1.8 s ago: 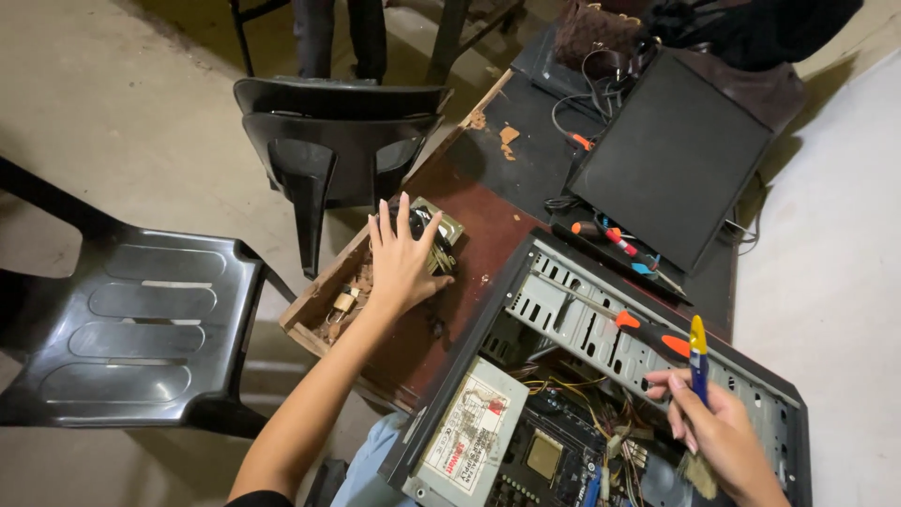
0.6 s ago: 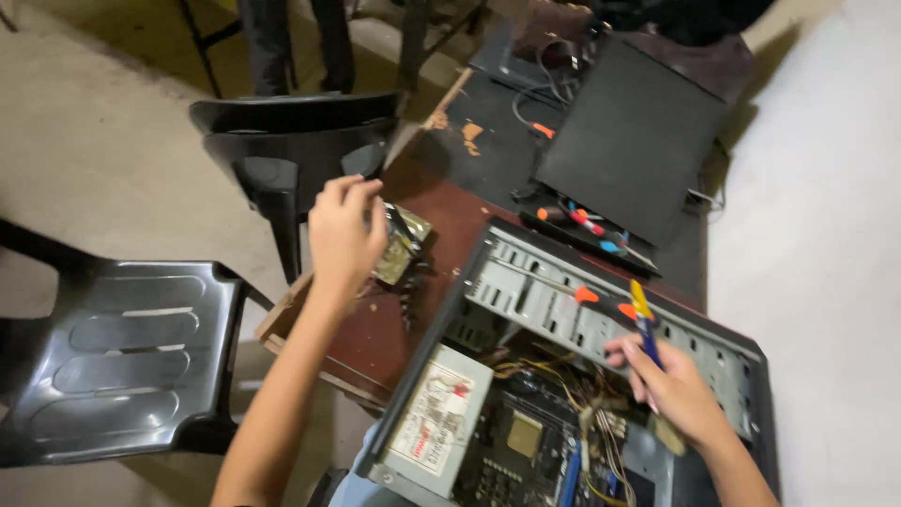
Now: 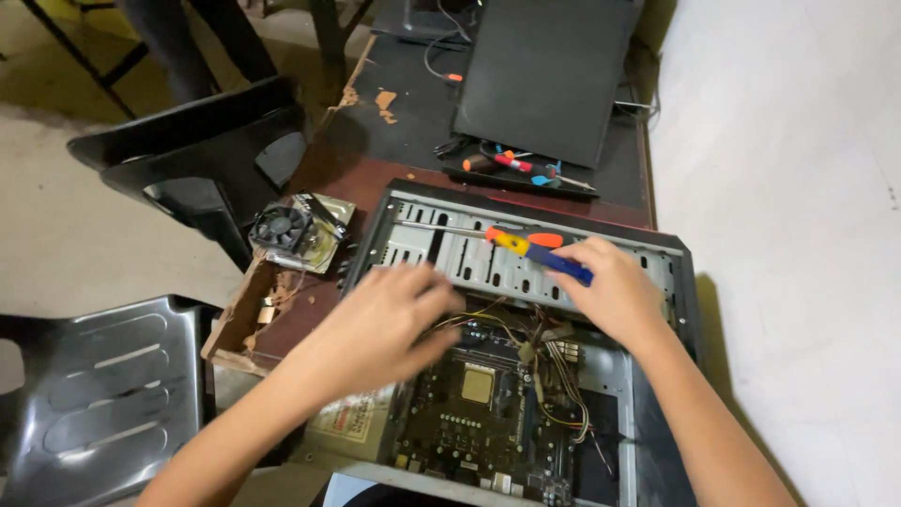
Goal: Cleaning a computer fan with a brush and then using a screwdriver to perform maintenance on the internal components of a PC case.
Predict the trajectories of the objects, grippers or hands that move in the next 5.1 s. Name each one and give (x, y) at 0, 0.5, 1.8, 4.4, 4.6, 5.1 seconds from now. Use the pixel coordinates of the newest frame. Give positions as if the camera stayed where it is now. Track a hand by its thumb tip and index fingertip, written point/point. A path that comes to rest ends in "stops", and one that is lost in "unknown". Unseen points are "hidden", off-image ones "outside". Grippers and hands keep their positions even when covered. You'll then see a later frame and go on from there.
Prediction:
paintbrush with blue and yellow handle: (566, 266) (557, 286) (313, 337) stops
long screwdriver with black and orange handle: (487, 234) (487, 234) (529, 220) (627, 469) (634, 426) (649, 381)
open black PC case: (518, 359) (518, 359) (518, 359) (526, 351) (531, 323) (538, 302)
left hand: (453, 337)/(453, 317) (383, 486)/(394, 383) (362, 400)/(383, 363) (344, 490)/(349, 425) (360, 461)/(360, 406) (338, 453)/(383, 396)
right hand: (557, 283)/(554, 259) (538, 295)/(532, 273) (558, 252)/(565, 222) (579, 491)/(638, 490) (584, 448)/(625, 437) (613, 418)/(641, 406)

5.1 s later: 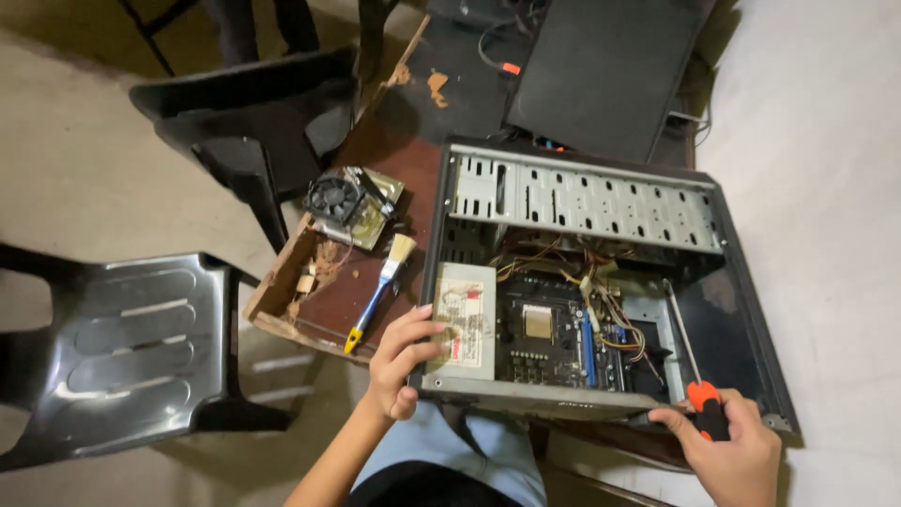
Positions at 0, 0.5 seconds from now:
long screwdriver with black and orange handle: (697, 380) (703, 408)
right hand: (656, 410)/(687, 403) (654, 426)/(687, 428)

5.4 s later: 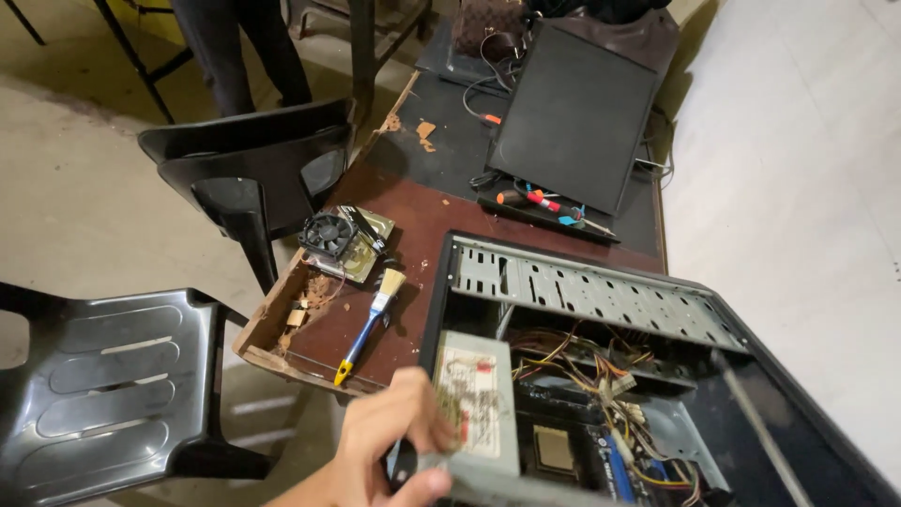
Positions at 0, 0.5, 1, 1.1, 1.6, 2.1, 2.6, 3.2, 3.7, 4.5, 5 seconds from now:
long screwdriver with black and orange handle: hidden (814, 385) (807, 386) (801, 382) (718, 333) (716, 254) (722, 236) (739, 191) (775, 97) outside (683, 10)
open black PC case: (619, 401) (617, 379) (622, 380) (618, 378) (594, 309) (629, 271) (625, 251) (628, 267) (649, 286) (666, 273) (664, 271)
left hand: (447, 470)/(431, 464) (472, 344)/(446, 357) (476, 327)/(447, 345) (478, 322)/(448, 341) (464, 239)/(437, 270) (484, 203)/(456, 234) (508, 126)/(465, 184) (524, 230)/(494, 256) (527, 219)/(491, 246) (529, 216)/(495, 240) (528, 215)/(499, 240)

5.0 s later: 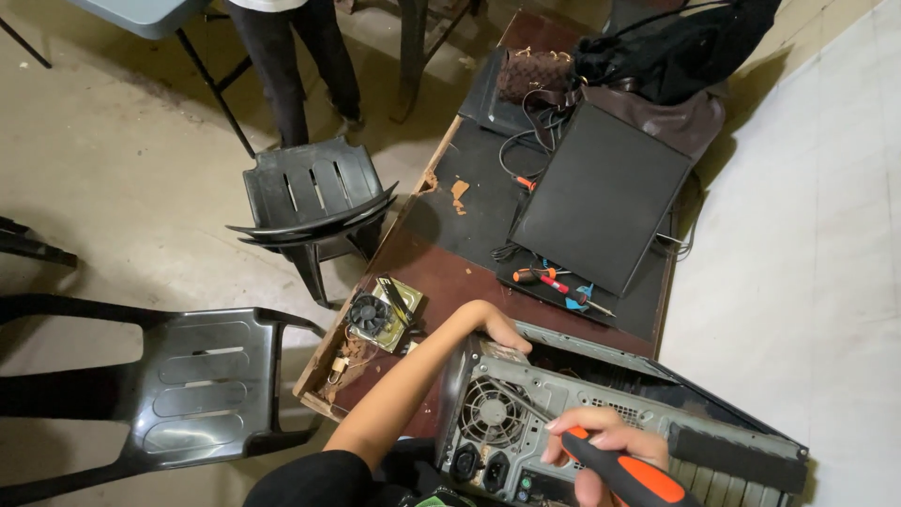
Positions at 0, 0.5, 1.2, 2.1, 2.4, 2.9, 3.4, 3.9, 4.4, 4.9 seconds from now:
long screwdriver with black and orange handle: (574, 439) (569, 430) (566, 425) (569, 433) (564, 433) (559, 436) (564, 437) (556, 432) (522, 478) (541, 444)
right hand: (581, 462)/(595, 441) (584, 458)/(588, 427) (575, 454)/(577, 423) (580, 455)/(582, 432) (576, 457)/(574, 429) (565, 462)/(571, 436) (568, 463)/(575, 438) (542, 483)/(555, 432) (516, 498)/(485, 426) (528, 434)/(526, 426)

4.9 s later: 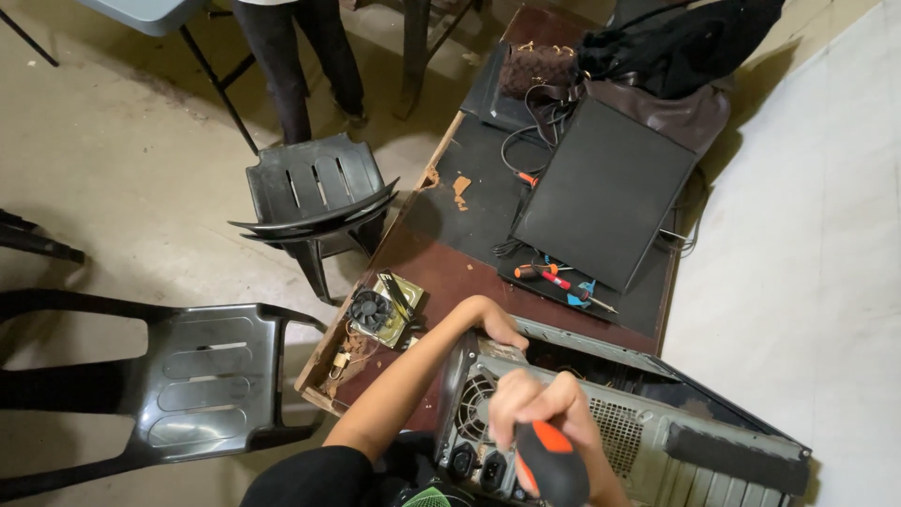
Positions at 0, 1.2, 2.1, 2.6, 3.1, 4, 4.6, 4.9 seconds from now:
long screwdriver with black and orange handle: (539, 442) (522, 439) (533, 431) (524, 431) (464, 486) (472, 473) (497, 442) (517, 455)
right hand: (526, 432)/(524, 424) (503, 424)/(501, 424) (513, 403)/(512, 400) (536, 412)/(495, 395) (472, 462)/(446, 444) (489, 442)/(441, 426) (514, 416)/(465, 405) (504, 443)/(498, 423)

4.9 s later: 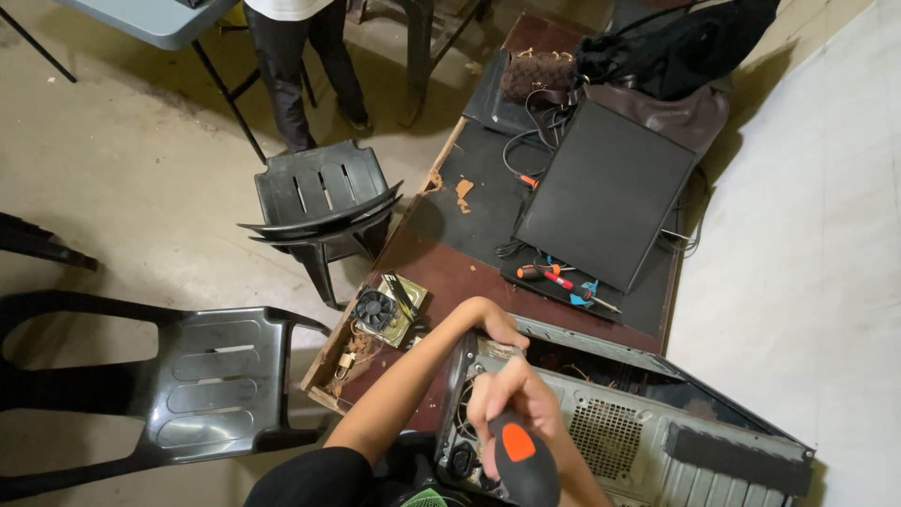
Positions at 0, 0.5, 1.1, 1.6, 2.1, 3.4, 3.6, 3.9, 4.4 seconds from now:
long screwdriver with black and orange handle: (512, 442) (502, 430) (505, 422) (508, 417) (502, 444) (506, 444) (504, 445) (519, 444) (517, 450)
right hand: (499, 430)/(494, 413) (511, 407)/(478, 391) (522, 395)/(464, 386) (512, 400)/(473, 378) (505, 430)/(474, 417) (498, 426)/(476, 424) (515, 417)/(474, 419) (487, 434)/(492, 420) (534, 443)/(496, 413)

